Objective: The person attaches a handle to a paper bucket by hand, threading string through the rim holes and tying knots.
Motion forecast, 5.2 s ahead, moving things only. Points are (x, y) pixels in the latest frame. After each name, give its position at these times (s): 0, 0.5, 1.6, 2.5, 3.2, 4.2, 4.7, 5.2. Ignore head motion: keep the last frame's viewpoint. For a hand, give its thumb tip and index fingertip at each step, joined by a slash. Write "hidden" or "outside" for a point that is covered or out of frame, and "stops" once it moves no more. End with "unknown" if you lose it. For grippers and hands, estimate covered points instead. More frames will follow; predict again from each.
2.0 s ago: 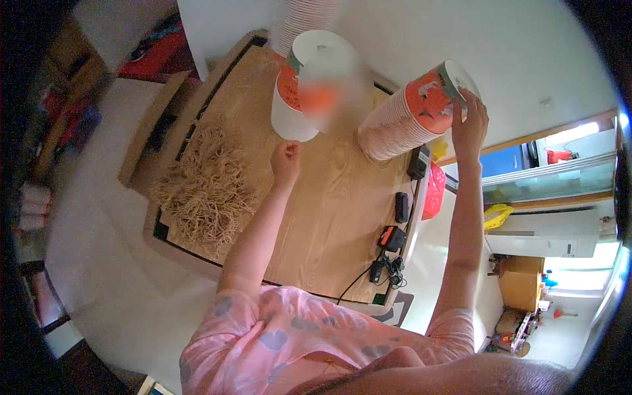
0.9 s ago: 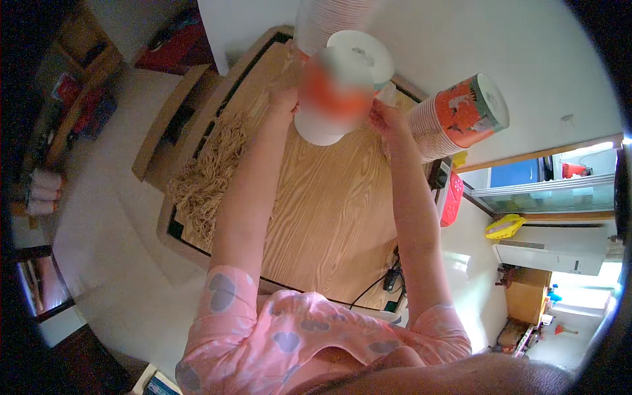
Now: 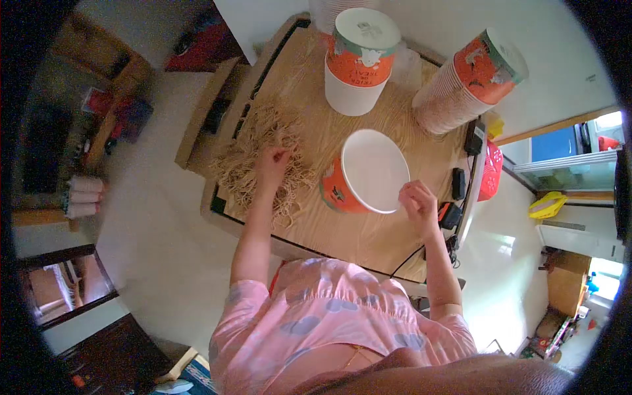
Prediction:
orange and green paper bucket with white inside: (366, 173) (357, 207) stops
piece of tan twine: hidden hidden hidden (362, 223) (327, 221) stops
left hand: (287, 153)/(286, 152) (272, 172)/(270, 172) (266, 156)/(264, 153) (312, 234)/(310, 231) (303, 228)/(300, 228) stops
right hand: (402, 195)/(402, 194) (383, 223)/(386, 222) (397, 225)/(397, 222) (442, 206)/(432, 200) (465, 123)/(476, 92) (459, 114)/(468, 82) (450, 123)/(457, 92) (432, 135)/(435, 108)

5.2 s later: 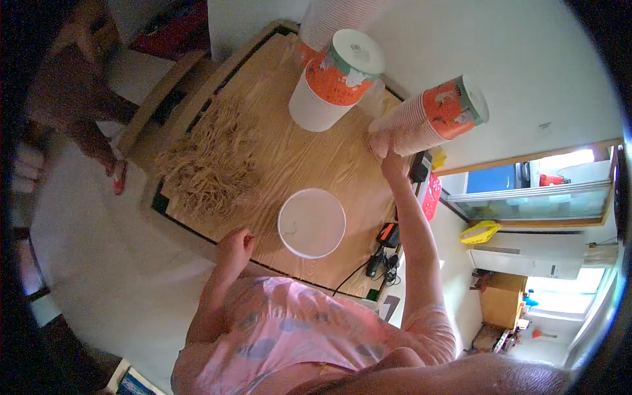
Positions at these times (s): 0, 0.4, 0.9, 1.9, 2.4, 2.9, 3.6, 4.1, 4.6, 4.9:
orange and green paper bucket with white inside: (311, 223) (311, 223) (311, 223) (311, 223) (311, 223) (311, 223) (311, 223) (311, 222) (302, 241) (314, 241)
piece of tan twine: (278, 234) (292, 254) (317, 287) (312, 273) (304, 264) (300, 260) (298, 244) (297, 232) (379, 259) (326, 239)
left hand: (254, 240)/(249, 238) (277, 246)/(274, 242) (286, 270)/(285, 267) (304, 268)/(299, 265) (296, 258)/(292, 255) (294, 255)/(290, 253) (300, 250)/(300, 246) (281, 228)/(278, 225) (291, 214)/(292, 210) (323, 235)/(324, 231)
right hand: (387, 160)/(394, 136) (312, 216)/(315, 198) (355, 303)/(351, 300) (440, 153)/(439, 125) (470, 112)/(474, 105) (430, 138)/(435, 116) (302, 252)/(302, 235) (313, 240)/(314, 239) (431, 263)/(431, 265) (336, 240)/(332, 243)

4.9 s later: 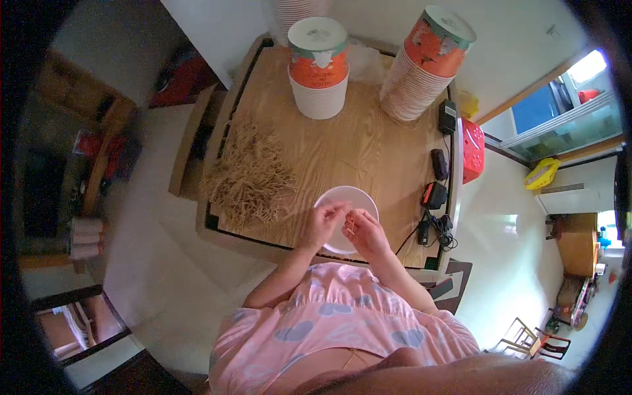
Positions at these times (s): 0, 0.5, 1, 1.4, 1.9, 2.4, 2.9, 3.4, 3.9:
orange and green paper bucket with white inside: (346, 218) (343, 219) (331, 221) stops
piece of tan twine: (348, 212) (347, 204) (347, 196) (352, 190) (343, 202) (348, 190) (350, 178) stops
left hand: (344, 209)/(345, 205) (303, 216)/(309, 220) (338, 203)/(339, 204) (339, 202)/(340, 200) (340, 207)/(339, 204) (336, 200)/(336, 202) stops
right hand: (358, 211)/(354, 214) (363, 201)/(362, 191) (352, 199)/(349, 192) (353, 199)/(350, 188) (349, 207)/(349, 204) (357, 188)/(355, 186) (351, 190)/(347, 187) (348, 190)/(343, 191) (347, 191)/(344, 194)

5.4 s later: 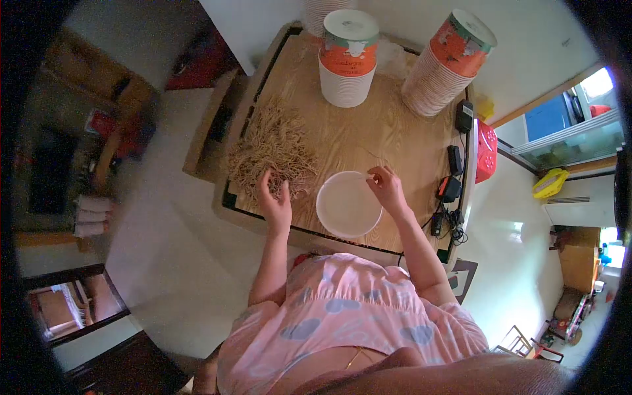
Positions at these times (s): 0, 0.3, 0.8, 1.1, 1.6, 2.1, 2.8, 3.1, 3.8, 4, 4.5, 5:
orange and green paper bucket with white inside: (349, 204) (347, 204) (352, 202) (354, 201) (356, 199) (355, 200) (354, 203) (355, 204) (372, 225) (376, 230) (389, 232) (391, 223)
piece of tan twine: (373, 159) (370, 168) hidden hidden hidden hidden hidden hidden (379, 188) (384, 193) (395, 194) (403, 185)
left hand: (285, 181)/(271, 171) (296, 213)/(287, 202) (305, 214)/(295, 201) (306, 213)/(295, 200) (305, 211)/(295, 199) (304, 211)/(295, 198) (305, 213)/(295, 200) (302, 218)/(293, 204) (373, 192)/(372, 187) (380, 193)/(379, 192) (386, 187)/(386, 188) (398, 195)/(396, 193)
right hand: (369, 182)/(371, 174) (368, 183)/(368, 174) (376, 186)/(376, 177) (378, 183)/(377, 172) (380, 181)/(379, 170) (378, 185)/(376, 173) (375, 182)/(373, 174) (376, 181)/(374, 174) (384, 195)/(383, 189) (388, 197)/(386, 192) (405, 191)/(403, 190) (407, 187)/(406, 188)

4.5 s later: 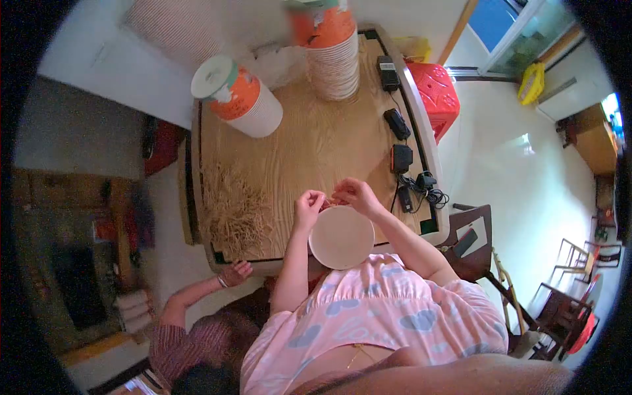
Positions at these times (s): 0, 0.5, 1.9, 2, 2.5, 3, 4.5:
orange and green paper bucket with white inside: (342, 236) (338, 227) (345, 226) (344, 226) (344, 223) (341, 226) (333, 231)
piece of tan twine: (331, 198) (336, 186) (339, 183) (337, 184) (330, 186) (332, 186) (312, 199)
left hand: (322, 195)/(323, 196) (334, 199)/(332, 197) (335, 191)/(335, 193) (333, 191)/(334, 192) (327, 192)/(327, 192) (329, 195)/(331, 191) (303, 203)/(307, 202)
right hand: (337, 193)/(336, 192) (342, 185)/(342, 186) (339, 180)/(339, 179) (338, 179)/(338, 178) (336, 185)/(338, 183) (334, 185)/(336, 185) (312, 201)/(313, 199)

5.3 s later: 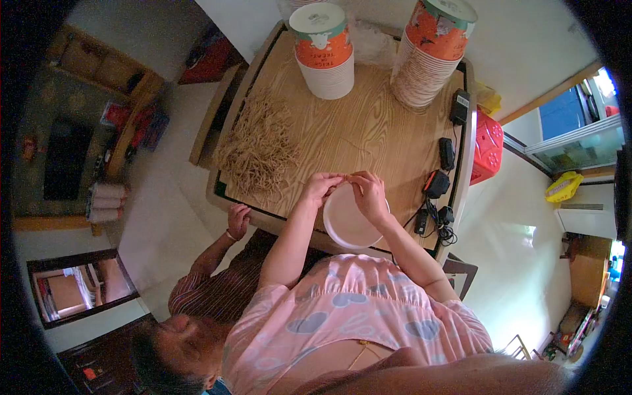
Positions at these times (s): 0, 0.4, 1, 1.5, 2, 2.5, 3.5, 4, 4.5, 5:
orange and green paper bucket with white inside: (355, 214) (355, 215) (355, 218) (356, 218) (361, 218) (361, 217) (353, 217) (343, 223) stops
left hand: (340, 178)/(343, 176) (340, 177)/(343, 175) (334, 173)/(333, 171) (338, 177)/(338, 175) (338, 172)/(336, 171) (331, 173)/(329, 171) (333, 164)/(331, 165) (313, 146)/(306, 131) (288, 376)/(281, 387) (340, 323)/(355, 313)
right hand: (355, 183)/(350, 179) (356, 183)/(350, 179) (347, 181)/(347, 171) (348, 182)/(349, 171) (346, 179)/(350, 181) (343, 178)/(346, 182) (353, 181)/(354, 184) (440, 136)/(488, 100) (519, 295)/(593, 292) (385, 213)/(390, 194)

